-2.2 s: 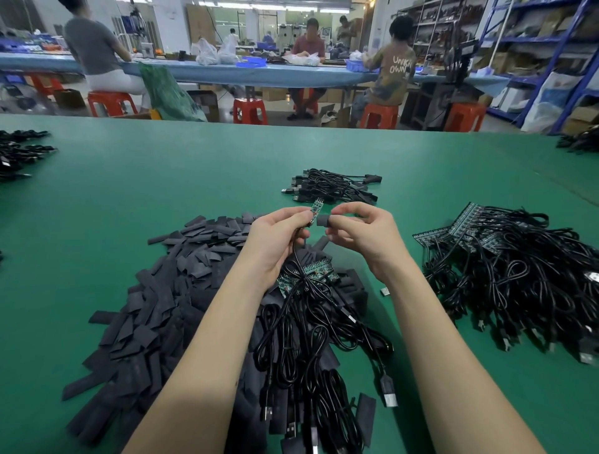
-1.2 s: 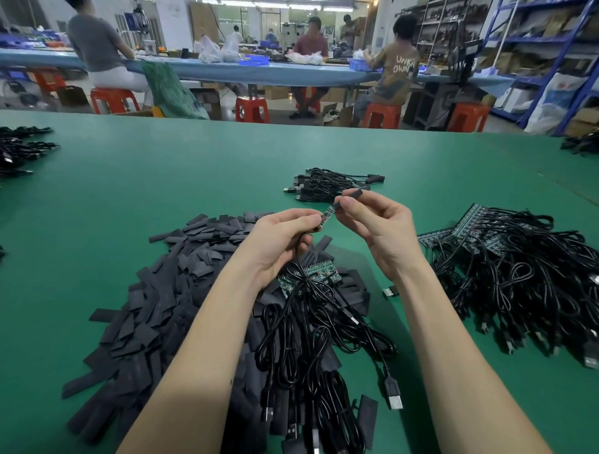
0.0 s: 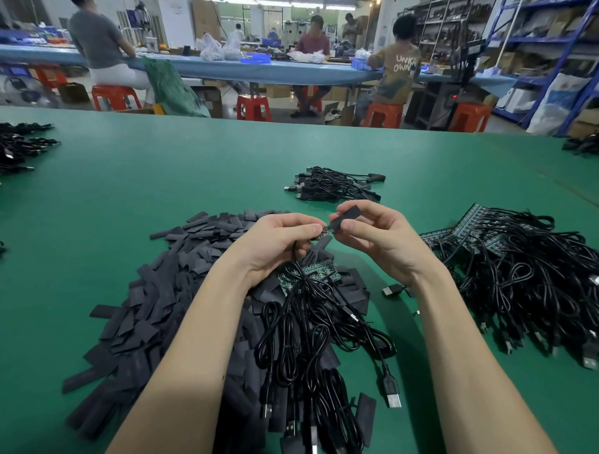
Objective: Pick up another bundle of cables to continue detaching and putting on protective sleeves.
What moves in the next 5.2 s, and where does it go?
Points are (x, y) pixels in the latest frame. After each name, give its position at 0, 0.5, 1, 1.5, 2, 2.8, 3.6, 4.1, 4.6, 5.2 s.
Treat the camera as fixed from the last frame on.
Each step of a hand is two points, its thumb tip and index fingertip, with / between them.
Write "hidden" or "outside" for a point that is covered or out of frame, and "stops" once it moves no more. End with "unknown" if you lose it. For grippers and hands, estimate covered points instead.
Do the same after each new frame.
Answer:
black USB cable with small circuit board: (298, 281) (301, 278) (303, 278) (302, 276) (304, 274) (308, 271) (308, 271) (307, 272) (306, 273) (335, 265)
dark gray protective sleeve: (345, 217) (348, 211) (348, 214) (343, 216) (333, 208) (335, 206) (336, 206) (338, 206) (337, 206) (374, 193)
left hand: (320, 232)/(324, 229) (328, 222)/(325, 220) (325, 232)/(329, 227) (329, 229)/(330, 221) (328, 221)/(326, 215) (329, 224)/(325, 216) (330, 221)/(327, 216) (330, 224)/(326, 218) (329, 223)/(325, 217) (345, 240)/(339, 237)
right hand: (342, 226)/(338, 211) (343, 217)/(339, 209) (343, 215)/(342, 210) (338, 219)/(334, 214) (334, 207)/(336, 190) (335, 202)/(340, 188) (332, 206)/(337, 190) (335, 204)/(338, 190) (335, 203)/(337, 190) (371, 191)/(374, 183)

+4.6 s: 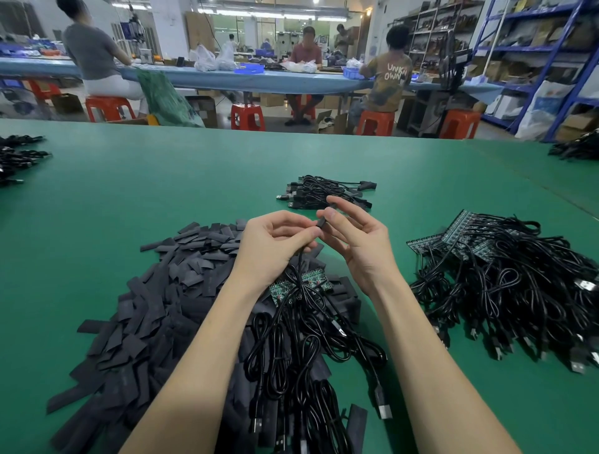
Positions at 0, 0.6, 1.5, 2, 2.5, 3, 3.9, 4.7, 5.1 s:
black USB cable with small circuit board: (297, 283) (325, 274) (335, 208) (324, 217) stops
black USB cable with small circuit board: hidden hidden hidden hidden (324, 330) (327, 323) (329, 310) (277, 278) (282, 285)
dark gray protective sleeve: (326, 216) (362, 202) (365, 219) stops
left hand: (318, 233)/(315, 227) (335, 249)/(329, 247) (332, 216)/(337, 211) (323, 228)/(328, 235) (320, 250)/(317, 253) (322, 262)/(321, 257) (309, 261)/(306, 255) (288, 215)/(287, 211) (294, 218)/(295, 211)
right hand: (324, 213)/(326, 200) (359, 201)/(363, 192) (372, 228)/(366, 225) (339, 235)/(333, 243) (319, 267)/(319, 261) (325, 261)/(324, 260) (325, 239)/(326, 238) (303, 238)/(305, 245) (295, 261)/(301, 260)

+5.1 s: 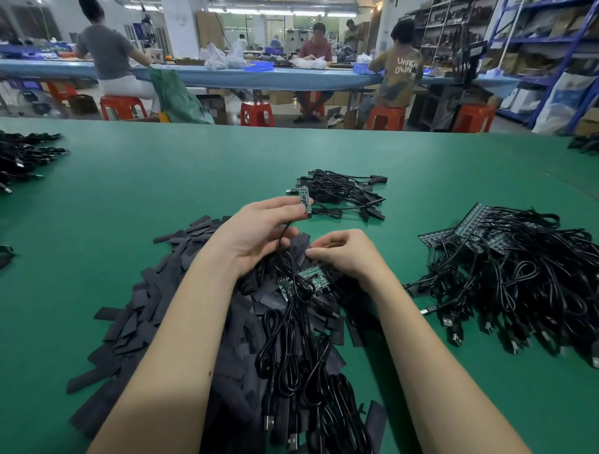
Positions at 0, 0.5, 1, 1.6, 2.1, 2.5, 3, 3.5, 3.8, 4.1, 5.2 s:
black USB cable with small circuit board: (292, 276) (294, 285) (299, 293) (300, 293) (300, 293) (298, 290) (298, 292) (302, 288) (303, 288) (302, 289) (302, 284)
dark gray protective sleeve: hidden (319, 240) (336, 203) (349, 196) (342, 204) (342, 211) (340, 213) (341, 210) (339, 211) (337, 213) (330, 208)
left hand: (304, 210)/(305, 202) (312, 223)/(316, 218) (314, 225)/(322, 223) (318, 222)/(332, 229) (314, 230)/(329, 233) (311, 225)/(310, 220) (311, 231)/(310, 229) (317, 225)/(318, 220) (316, 226)/(318, 220) (316, 229)/(320, 225) (323, 223)/(317, 215)
right hand: (305, 253)/(311, 252) (325, 230)/(326, 228) (331, 209)/(337, 198) (343, 200)/(341, 193) (338, 208)/(335, 200) (337, 214)/(338, 204) (334, 216)/(330, 206) (337, 211)/(333, 207) (334, 210)/(331, 209) (334, 211)/(329, 212) (330, 204)/(331, 189)

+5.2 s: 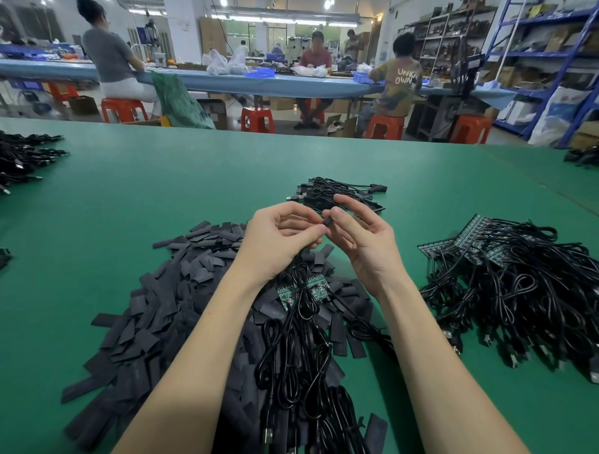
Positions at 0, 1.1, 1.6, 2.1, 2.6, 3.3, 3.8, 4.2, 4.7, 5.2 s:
black USB cable with small circuit board: (302, 292) (302, 290) (303, 291) (303, 290) (303, 290) (306, 292) (341, 273) (348, 194) (352, 206) (351, 210)
dark gray protective sleeve: (331, 217) (332, 212) (331, 212) (331, 211) (331, 213) (334, 211) (382, 195) (400, 189) (378, 218) (373, 221)
left hand: (324, 232)/(319, 223) (321, 231)/(317, 222) (324, 232)/(319, 222) (322, 230)/(318, 221) (323, 231)/(318, 223) (326, 227)/(319, 219) (358, 252)/(343, 242) (346, 204)/(339, 192) (335, 209)/(334, 209) (340, 218)/(332, 210)
right hand: (331, 213)/(332, 198) (329, 211)/(333, 196) (329, 212)/(334, 197) (325, 211)/(332, 195) (329, 210)/(333, 197) (333, 208)/(338, 196) (379, 196)/(383, 192) (408, 209)/(397, 215) (382, 224)/(372, 228) (370, 225)/(364, 229)

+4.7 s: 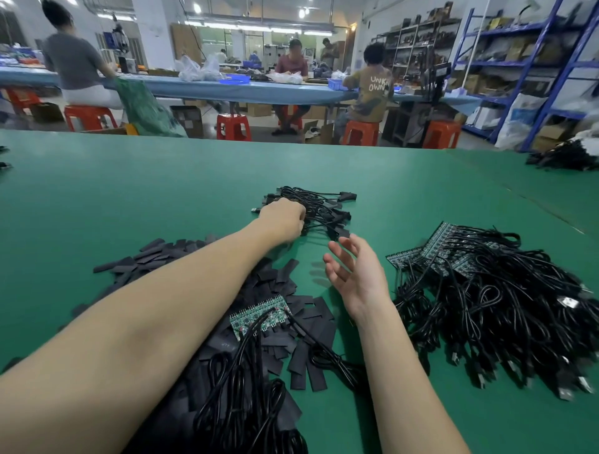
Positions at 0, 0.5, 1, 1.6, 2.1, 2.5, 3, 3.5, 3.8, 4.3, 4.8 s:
black USB cable with small circuit board: (337, 365) (337, 365) (337, 365) (337, 365) (337, 365) (321, 340) (316, 342) (304, 343) (302, 345) (309, 327) (290, 314)
bundle of black cables on circuit board panel: (245, 386) (245, 386) (245, 386) (245, 386) (247, 400) (248, 368) (246, 368) (235, 372) (237, 373) (242, 370) (248, 371)
left hand: (301, 220)/(301, 220) (308, 230)/(300, 221) (310, 238)/(302, 239) (277, 277)/(272, 278) (279, 261)/(278, 264) (283, 248)/(282, 253) (275, 251)/(277, 251) (261, 260)/(263, 258) (259, 257)/(262, 256) (257, 254)/(256, 253) (273, 245)/(266, 240)
right hand: (347, 237)/(337, 241) (335, 239)/(328, 243) (320, 244)/(314, 247) (286, 278)/(288, 286) (281, 302)/(282, 289) (291, 263)/(288, 247) (284, 257)/(279, 254) (270, 265)/(264, 262) (267, 264)/(257, 260) (289, 245)/(291, 245) (283, 231)/(277, 231)

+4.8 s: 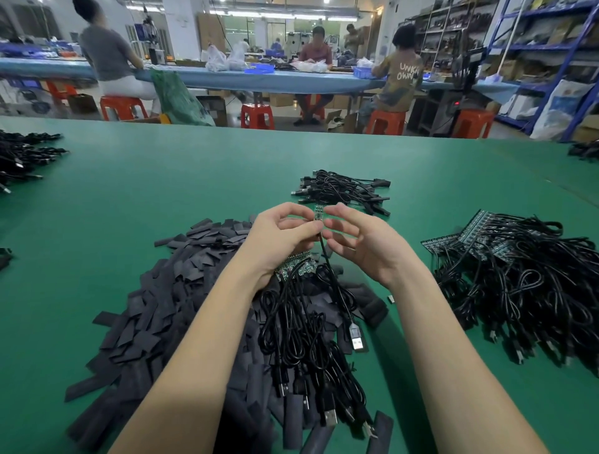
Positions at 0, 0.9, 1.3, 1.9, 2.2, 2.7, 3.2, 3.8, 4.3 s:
black USB cable with small circuit board: (337, 286) (328, 288) (326, 291) (327, 300) (324, 307) (324, 307) (323, 307) (326, 297) (325, 289)
dark gray protective sleeve: hidden (337, 241) (344, 210) (355, 203) (355, 212) (356, 218) (354, 216) (348, 220) (355, 215)
left hand: (321, 224)/(315, 219) (320, 231)/(319, 221) (322, 229)/(323, 219) (328, 236)/(329, 230) (328, 243)/(330, 236) (327, 246)/(330, 239) (328, 247)/(328, 238) (327, 232)/(319, 223) (339, 236)/(340, 230)
right hand: (330, 211)/(324, 211) (336, 244)/(343, 246) (341, 213)/(340, 204) (351, 206)/(351, 197) (352, 216)/(350, 205) (349, 222)/(351, 209) (348, 222)/(351, 210) (342, 224)/(339, 211) (350, 214)/(346, 215)

